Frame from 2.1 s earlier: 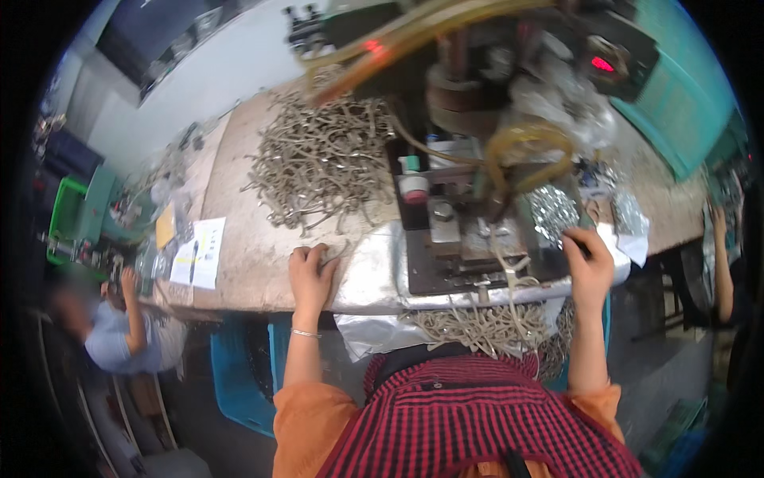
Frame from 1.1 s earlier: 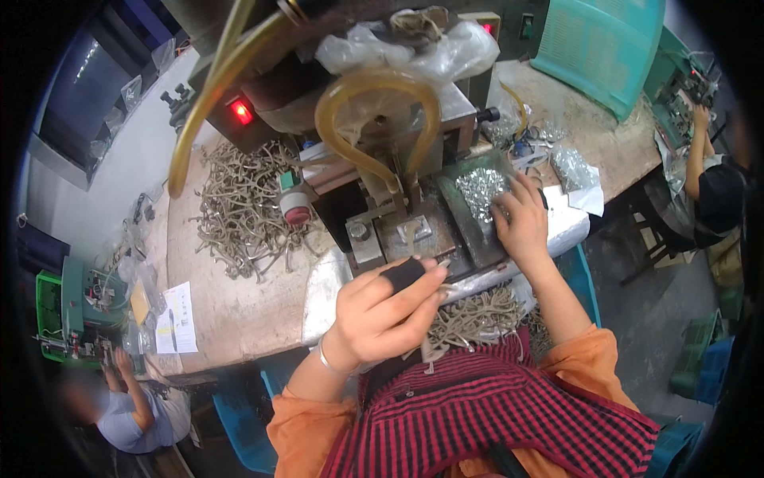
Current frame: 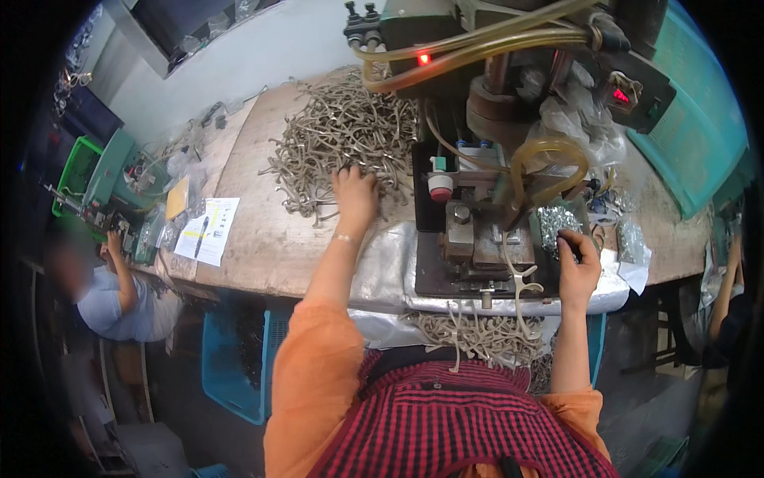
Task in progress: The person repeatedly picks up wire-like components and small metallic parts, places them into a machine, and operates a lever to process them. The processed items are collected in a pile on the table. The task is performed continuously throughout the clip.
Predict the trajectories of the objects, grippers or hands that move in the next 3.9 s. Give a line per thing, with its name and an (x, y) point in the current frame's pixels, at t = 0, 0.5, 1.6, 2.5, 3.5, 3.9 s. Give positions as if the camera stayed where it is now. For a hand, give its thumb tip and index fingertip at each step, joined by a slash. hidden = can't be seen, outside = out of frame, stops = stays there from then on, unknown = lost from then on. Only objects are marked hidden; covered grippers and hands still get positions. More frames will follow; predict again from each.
grey branched plastic piece: hidden hidden (498, 291) (524, 280) hidden hidden
grey branched plastic piece: hidden hidden hidden hidden (414, 183) (507, 280)
left hand: (373, 185)/(372, 182) (349, 191)/(353, 200) (509, 269)/(533, 280) (330, 205)/(336, 195) (415, 183)/(412, 173) (507, 298)/(512, 297)
right hand: (563, 245)/(565, 238) (527, 228)/(534, 210) (567, 231)/(572, 227) (553, 232)/(556, 224) (505, 230)/(525, 191) (563, 248)/(569, 242)

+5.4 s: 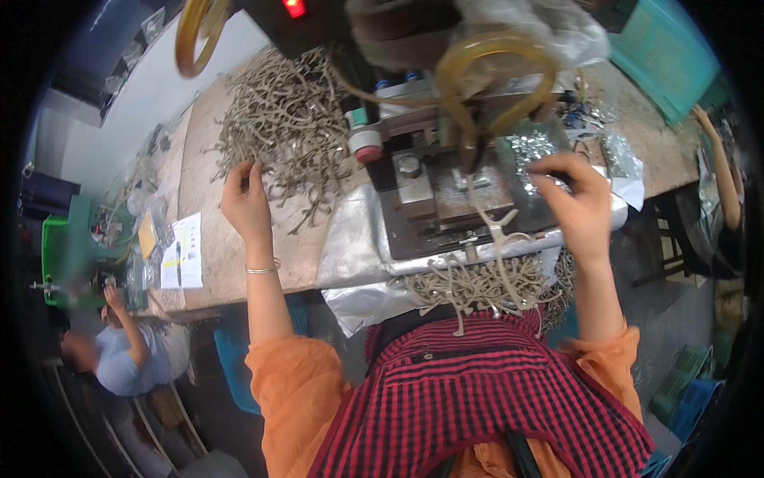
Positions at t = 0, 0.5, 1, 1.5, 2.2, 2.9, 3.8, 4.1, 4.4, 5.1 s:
grey branched plastic piece: hidden (327, 157) (493, 221) (532, 205) (520, 209) hidden hidden hidden hidden hidden
grey branched plastic piece: hidden hidden hidden hidden hidden (344, 149) (522, 234) (497, 228) stops
left hand: (255, 166)/(256, 167) (324, 151)/(297, 142) (490, 250)/(484, 255) (492, 262)/(496, 245) (244, 173)/(247, 188) (297, 171)/(280, 155) (490, 265)/(497, 252) (362, 240)/(363, 229) (273, 194)/(272, 189) (279, 183)/(278, 176)
right hand: (538, 179)/(536, 169) (470, 166)/(493, 103) (540, 168)/(545, 161) (539, 162)/(543, 157) (545, 156)/(547, 146) (467, 172)/(481, 118) (554, 158)/(556, 153) (557, 161)/(556, 154) (536, 161)/(534, 151) (478, 165)/(488, 123)

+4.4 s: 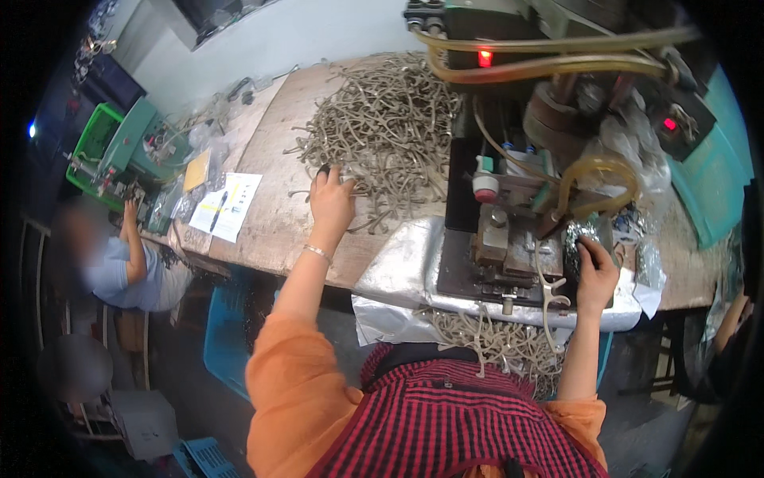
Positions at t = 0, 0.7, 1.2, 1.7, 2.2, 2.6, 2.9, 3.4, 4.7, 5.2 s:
grey branched plastic piece: hidden (387, 191) (533, 270) (560, 297) (546, 293) (546, 293) (546, 293) (532, 300) hidden hidden
grey branched plastic piece: hidden hidden hidden hidden hidden (316, 214) (374, 196) (471, 176) (546, 293) (546, 293)
left hand: (351, 189)/(352, 184) (377, 183)/(378, 177) (510, 284)/(520, 279) (532, 308)/(546, 301) (314, 168)/(307, 161) (318, 196)/(315, 206) (366, 178)/(367, 179) (458, 172)/(447, 156) (289, 174)/(285, 171) (308, 187)/(313, 176)
right hand: (584, 251)/(585, 242) (547, 237)/(565, 207) (574, 264)/(584, 243) (596, 256)/(600, 252) (602, 261)/(603, 251) (604, 277)/(608, 270) (574, 257)/(584, 236) (543, 238)/(561, 200) (602, 247)/(602, 237) (583, 266)/(585, 257)

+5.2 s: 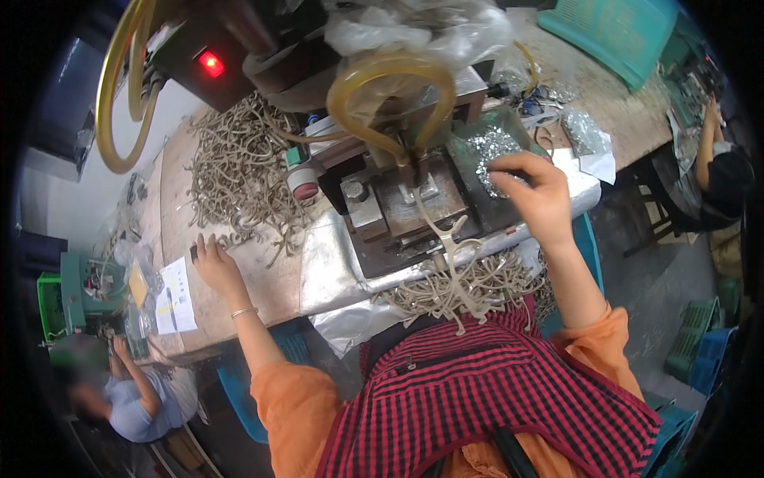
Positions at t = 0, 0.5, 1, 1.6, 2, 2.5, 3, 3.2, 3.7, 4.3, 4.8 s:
grey branched plastic piece: (224, 241) (276, 187) (459, 228) (474, 226) (474, 226) (447, 231) hidden hidden hidden hidden hidden
grey branched plastic piece: hidden hidden hidden hidden (254, 255) (274, 231) (443, 236) (455, 228) (459, 234) (459, 234) (453, 223)
left hand: (219, 248)/(216, 235) (244, 203)/(235, 198) (454, 260)/(455, 257) (206, 255)/(197, 246) (249, 261)/(245, 255) (276, 230)/(268, 227) (415, 263)/(425, 256) (444, 255)/(455, 254) (351, 275)/(351, 261) (265, 222)/(260, 221) (257, 220)/(267, 205)
right hand: (495, 177)/(494, 166) (419, 185)/(430, 120) (499, 171)/(503, 158) (507, 147)/(504, 136) (525, 168)/(522, 158) (427, 174)/(437, 127) (473, 171)/(474, 142) (498, 167)/(503, 157) (506, 155)/(507, 149) (519, 168)/(521, 159) (434, 175)/(434, 141)

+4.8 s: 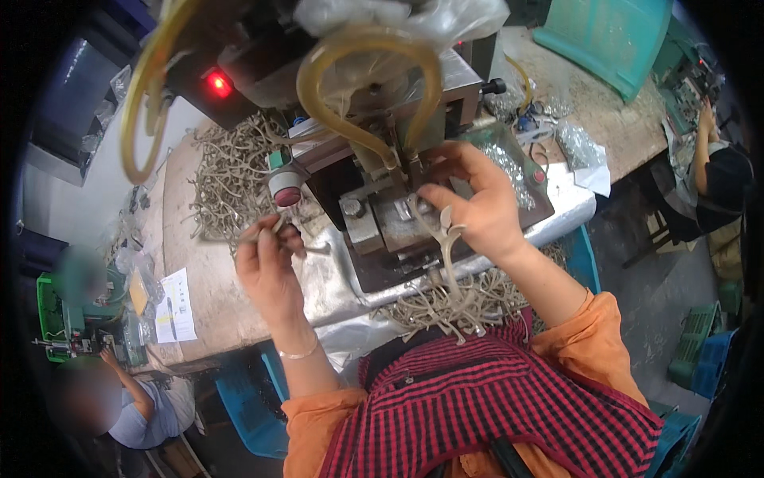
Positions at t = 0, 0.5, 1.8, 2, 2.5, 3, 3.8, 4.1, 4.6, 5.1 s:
grey branched plastic piece: (281, 233) (371, 293) (441, 251) (441, 251) (441, 251) hidden hidden hidden hidden hidden
grey branched plastic piece: hidden hidden hidden hidden (278, 243) (382, 257) (451, 247) stops
grey branched plastic piece: hidden hidden hidden hidden hidden hidden hidden hidden (239, 218) (287, 212)
left hand: (258, 234)/(268, 221) (351, 277)/(365, 255) (266, 201)/(260, 204) (281, 218)/(275, 221) (264, 231)/(261, 233) (375, 273)/(364, 269) (327, 275)/(323, 265) (260, 268)/(253, 274) (240, 225)/(236, 219) (288, 223)/(268, 190)
right hand: (428, 192)/(428, 159) (445, 208)/(438, 161) (478, 169)/(477, 159) (512, 184)/(512, 175) (426, 189)/(433, 155) (447, 203)/(449, 163) (509, 175)/(511, 168) (486, 168)/(485, 157) (457, 180)/(454, 165) (413, 198)/(421, 148)

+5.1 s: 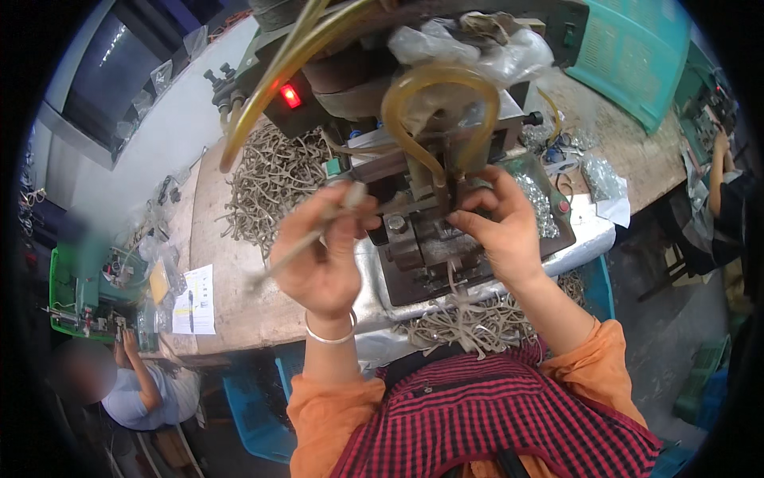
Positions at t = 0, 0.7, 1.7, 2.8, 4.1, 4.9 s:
grey branched plastic piece: (328, 220) (491, 272) (509, 240) hidden hidden hidden
grey branched plastic piece: hidden hidden hidden (336, 211) (475, 268) (475, 268)
left hand: (352, 225)/(335, 194) (474, 253)/(507, 252) (322, 271)/(325, 262) (325, 216)/(314, 204) (381, 292)/(378, 285) (291, 240)/(287, 241)
right hand: (453, 217)/(462, 173) (527, 199)/(530, 193) (526, 195)/(526, 186) (454, 218)/(465, 173) (548, 197)/(549, 192) (507, 219)/(506, 205)

